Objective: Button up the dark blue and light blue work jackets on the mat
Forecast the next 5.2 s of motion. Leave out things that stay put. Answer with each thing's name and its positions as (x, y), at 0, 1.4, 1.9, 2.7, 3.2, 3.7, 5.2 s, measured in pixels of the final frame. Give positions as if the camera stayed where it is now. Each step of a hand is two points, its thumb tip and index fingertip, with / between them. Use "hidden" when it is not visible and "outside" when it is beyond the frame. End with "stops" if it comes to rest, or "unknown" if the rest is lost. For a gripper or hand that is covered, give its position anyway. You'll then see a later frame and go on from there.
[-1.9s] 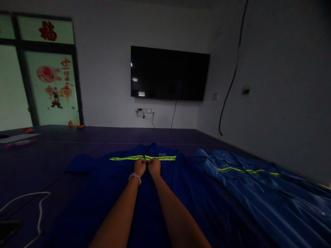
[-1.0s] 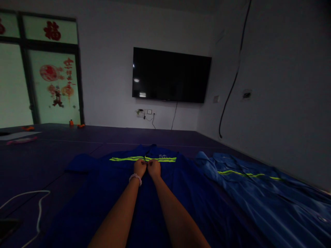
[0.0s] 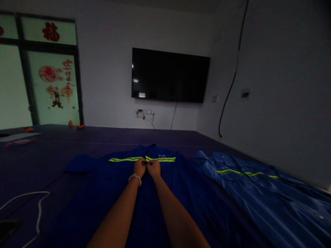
right hand: (149, 165)/(146, 165) (152, 163)/(150, 156) (150, 164)/(148, 157) (149, 163)/(146, 160) stops

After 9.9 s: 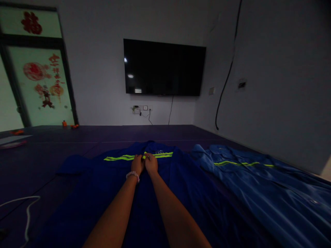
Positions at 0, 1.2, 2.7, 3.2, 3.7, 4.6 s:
left hand: (143, 160)/(144, 159) (142, 159)/(144, 158) (143, 159)/(145, 158) (145, 162)/(143, 159) (146, 169)/(143, 174) (144, 171)/(140, 175)
right hand: (147, 158)/(144, 155) (145, 158)/(143, 155) (145, 159)/(144, 156) (148, 156)/(144, 155) (154, 153)/(150, 153) (145, 166)/(144, 171)

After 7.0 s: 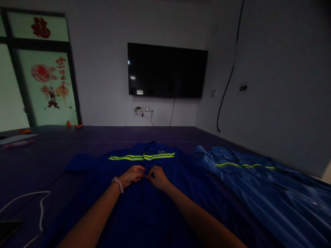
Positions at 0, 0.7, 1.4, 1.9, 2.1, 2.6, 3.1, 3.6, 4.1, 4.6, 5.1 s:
left hand: (144, 177)/(145, 172) (144, 177)/(145, 173) (146, 179)/(145, 181) (147, 178)/(146, 181) (146, 178)/(147, 182) (145, 177)/(147, 181) (147, 179)/(147, 180) (146, 178)/(146, 181) (145, 179)/(147, 182) (146, 177)/(148, 182) (147, 176)/(150, 179)
right hand: (147, 177)/(147, 178) (149, 177)/(148, 179) (151, 175)/(148, 177) (151, 175)/(148, 176) (150, 175)/(148, 177) (150, 175)/(148, 177) (151, 174)/(149, 177) (150, 175)/(148, 177) (151, 175)/(148, 177) (151, 174)/(149, 178) (151, 170)/(151, 177)

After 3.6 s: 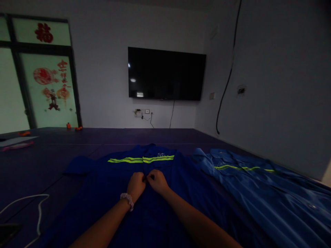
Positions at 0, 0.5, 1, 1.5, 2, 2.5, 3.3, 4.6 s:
left hand: (145, 181)/(145, 184) (143, 181)/(146, 185) (145, 179)/(147, 185) (145, 179)/(148, 181) (146, 180)/(147, 183) (146, 178)/(147, 183) (147, 176)/(146, 180) (146, 199)/(145, 207)
right hand: (149, 177)/(146, 180) (149, 178)/(146, 180) (150, 176)/(148, 181) (150, 172)/(150, 180) (149, 173)/(149, 180) (149, 174)/(148, 180) (149, 172)/(149, 180) (148, 207)/(148, 209)

